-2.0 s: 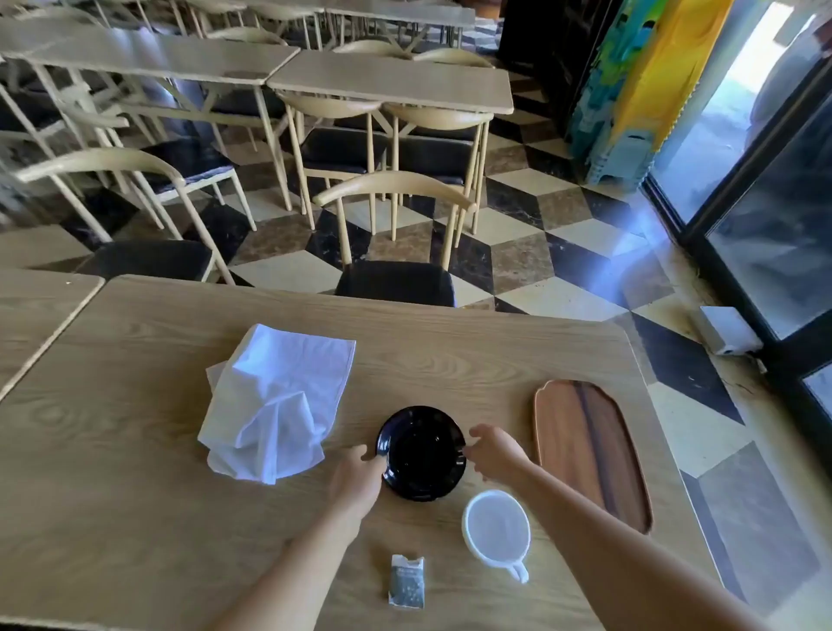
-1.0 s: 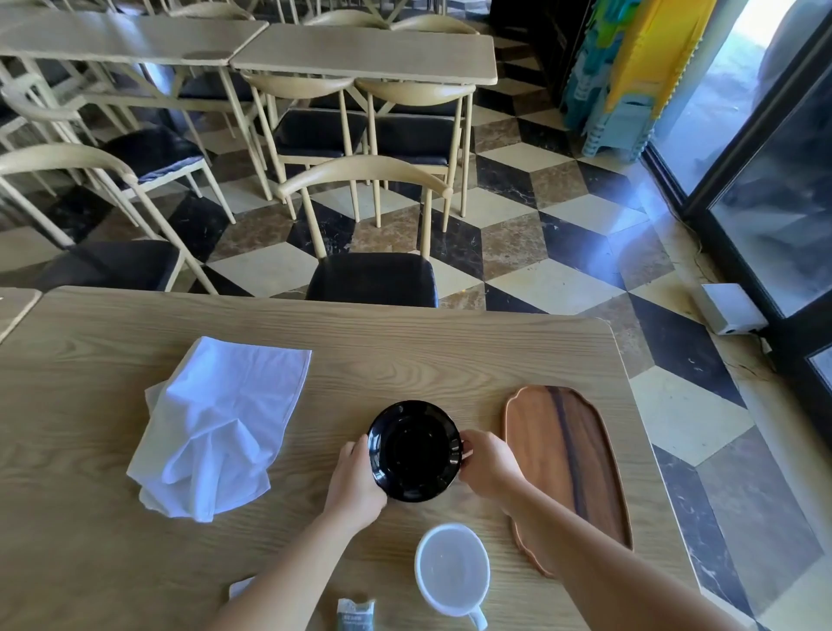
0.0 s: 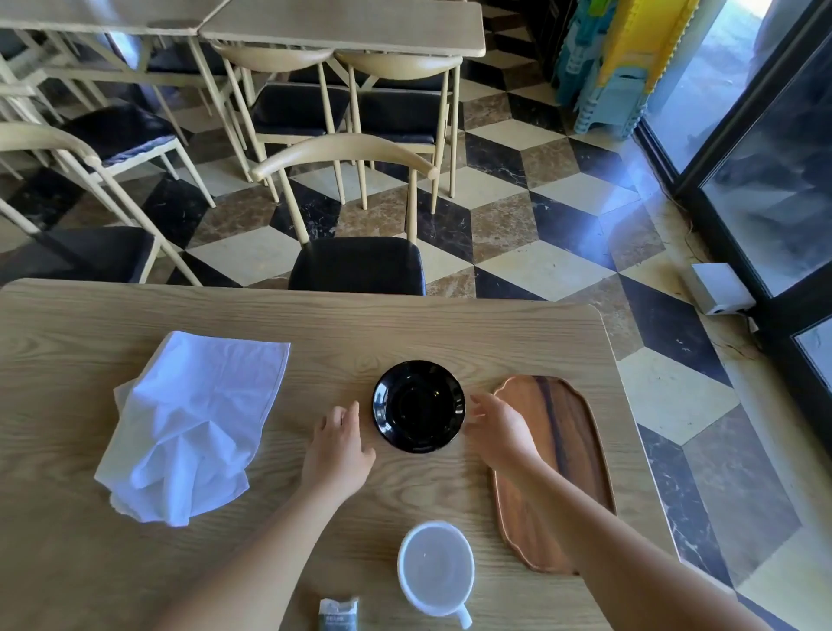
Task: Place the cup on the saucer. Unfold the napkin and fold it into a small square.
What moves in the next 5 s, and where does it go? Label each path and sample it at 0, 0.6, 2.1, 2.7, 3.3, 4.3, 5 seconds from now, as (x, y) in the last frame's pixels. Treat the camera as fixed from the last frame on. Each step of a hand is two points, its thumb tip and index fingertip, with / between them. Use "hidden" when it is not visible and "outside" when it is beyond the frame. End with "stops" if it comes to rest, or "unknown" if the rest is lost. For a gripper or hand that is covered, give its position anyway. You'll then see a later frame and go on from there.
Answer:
white cup: (435, 569) (435, 569) (420, 388) (422, 393) stops
left hand: (364, 443)/(351, 402) (347, 487)/(323, 440) (347, 488)/(325, 439) (349, 488)/(325, 440) (315, 501)/(310, 463) outside/(207, 580) (176, 512)/(175, 534)
right hand: (471, 427)/(464, 407) outside/(468, 622) (432, 416)/(442, 441) (424, 427)/(433, 450) (423, 438)/(429, 439) (330, 617)/(336, 585) (328, 552)/(330, 541)

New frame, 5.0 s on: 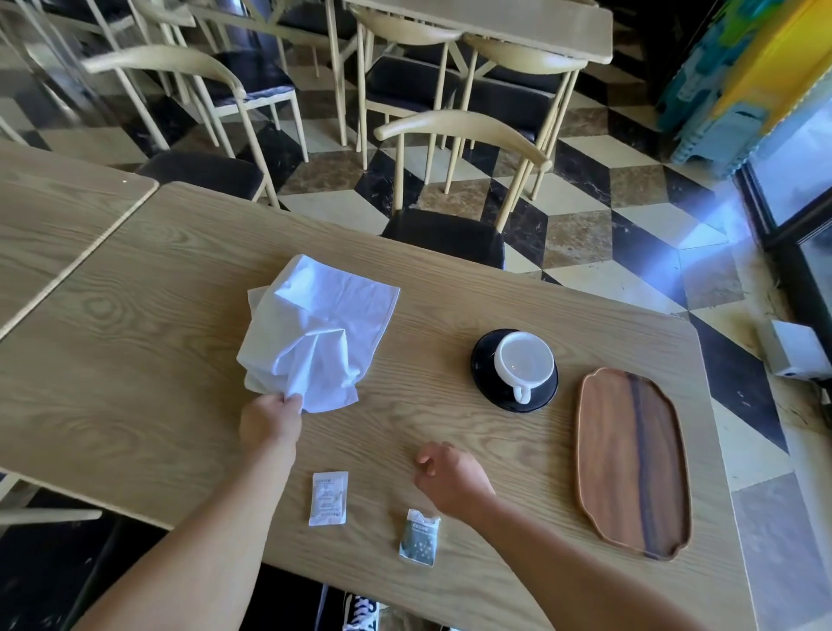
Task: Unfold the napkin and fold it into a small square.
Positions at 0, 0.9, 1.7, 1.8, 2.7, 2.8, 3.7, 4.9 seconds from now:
white cloth napkin: (317, 334) (346, 380) (341, 375) (332, 371) (365, 429) (365, 428) (340, 403) (333, 396)
left hand: (297, 403)/(295, 420) (304, 424)/(278, 428) (282, 374)/(280, 384) (266, 357)/(255, 375) (272, 350)/(268, 355) (267, 349)/(268, 355) (234, 311)/(216, 293) (184, 552)/(212, 530)
right hand: (421, 472)/(420, 465) (435, 366)/(441, 355) (407, 416)/(418, 396) (424, 380)/(428, 364) (424, 378)/(418, 360) (407, 365)/(403, 346) (403, 344)/(406, 317) (476, 485)/(475, 480)

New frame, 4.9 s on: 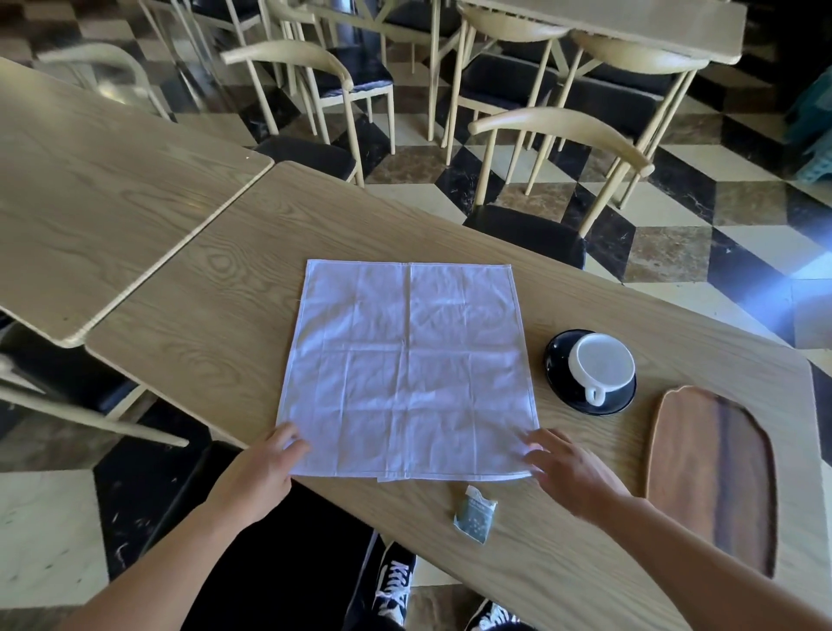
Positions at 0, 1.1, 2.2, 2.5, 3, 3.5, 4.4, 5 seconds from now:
white cloth napkin: (408, 367) (408, 336) (407, 312) (408, 315) (406, 304) (406, 310) (407, 309) (413, 303)
left hand: (270, 476)/(294, 463) (283, 344)/(285, 335) (311, 264)/(313, 261) (310, 271)/(311, 262) (363, 322)/(346, 289) (360, 328)/(341, 296) (318, 336)/(292, 350) (330, 298)/(323, 300)
right hand: (536, 476)/(535, 471) (533, 338)/(531, 348) (503, 261)/(508, 272) (502, 265)/(511, 272) (400, 325)/(406, 295) (466, 327)/(492, 301) stops

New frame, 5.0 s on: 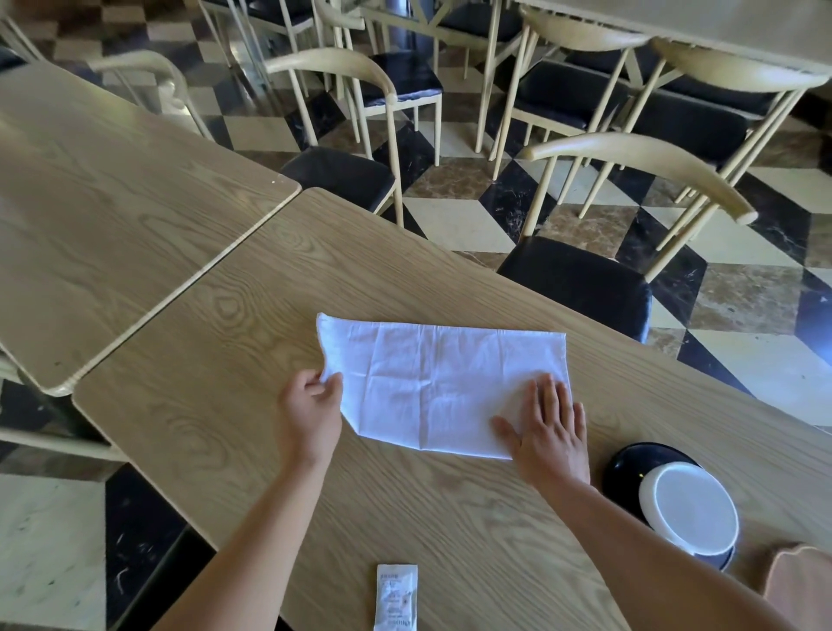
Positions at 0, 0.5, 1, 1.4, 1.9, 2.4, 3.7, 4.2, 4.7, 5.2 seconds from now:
white cloth napkin: (439, 388) (449, 387) (466, 369) (492, 378) (508, 387) (506, 389) (509, 390) (497, 420) (497, 423) (498, 413)
left hand: (337, 378)/(329, 382) (370, 377)/(375, 379) (459, 394)/(461, 391) (528, 408)/(535, 405) (563, 439)/(566, 438) (487, 429)/(466, 384) (443, 430)/(439, 438) (430, 446)/(432, 430) (428, 410)/(431, 404) (441, 373)/(440, 369)
right hand: (503, 415)/(541, 380) (503, 407)/(529, 379) (454, 322)/(467, 339) (530, 336)/(530, 346) (561, 362)/(569, 367) (528, 392)/(550, 356) (571, 470)/(559, 458) (552, 461)/(563, 471) (556, 432)/(578, 450) (559, 397)/(575, 412)

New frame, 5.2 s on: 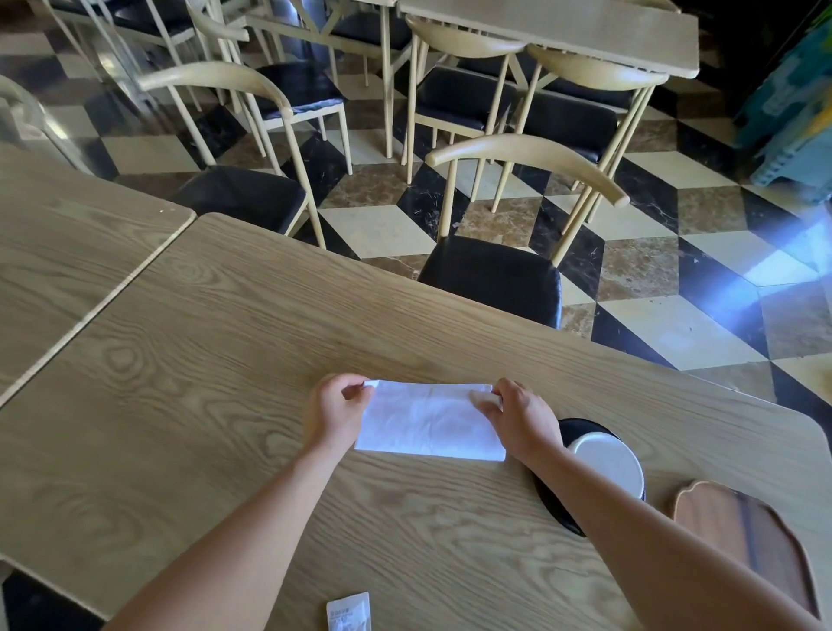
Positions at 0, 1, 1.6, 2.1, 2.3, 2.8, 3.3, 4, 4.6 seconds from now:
white cloth napkin: (429, 420) (438, 413) (426, 415) (434, 416) (435, 415) (439, 412) (474, 411) (465, 412) (462, 416)
left hand: (368, 390)/(367, 386) (399, 412)/(397, 379) (403, 430)/(383, 385) (386, 427)/(360, 430) (377, 423)/(368, 439) (387, 415)/(388, 415) (475, 423)/(471, 409) (516, 488)/(494, 427) (495, 498)/(486, 435)
right hand: (483, 393)/(499, 405) (466, 395)/(480, 375) (440, 427)/(469, 385) (414, 399)/(424, 377) (419, 399)/(427, 379) (486, 431)/(483, 403) (511, 427)/(510, 441) (503, 409)/(490, 396) (495, 387)/(480, 385)

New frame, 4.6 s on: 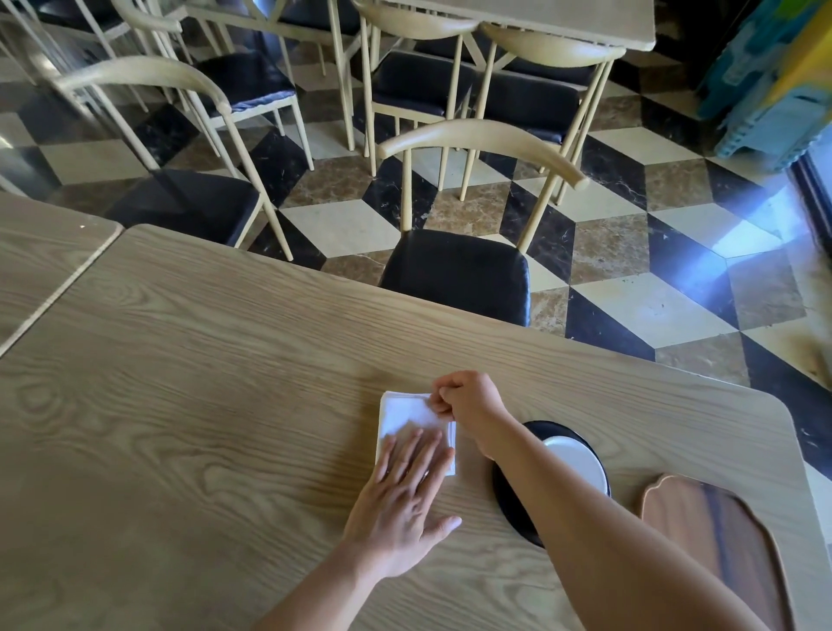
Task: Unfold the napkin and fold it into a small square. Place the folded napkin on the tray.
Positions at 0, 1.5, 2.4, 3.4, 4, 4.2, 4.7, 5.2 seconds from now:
white cloth napkin: (417, 429) (414, 431) (526, 449) (731, 557) (726, 542) (721, 539) stops
left hand: (454, 516)/(443, 448) (418, 450)/(375, 419) (503, 476)/(502, 459) (703, 568)/(687, 526) (726, 594)/(708, 540) (706, 577)/(698, 546) (694, 564)/(690, 544) (694, 561)/(691, 543)
right hand: (452, 394)/(435, 394) (443, 433)/(451, 432) (563, 477)/(572, 461) (766, 593)/(778, 588) (754, 573)/(761, 558) (746, 568)/(760, 558) (740, 562)/(753, 551) (747, 556)/(761, 554)

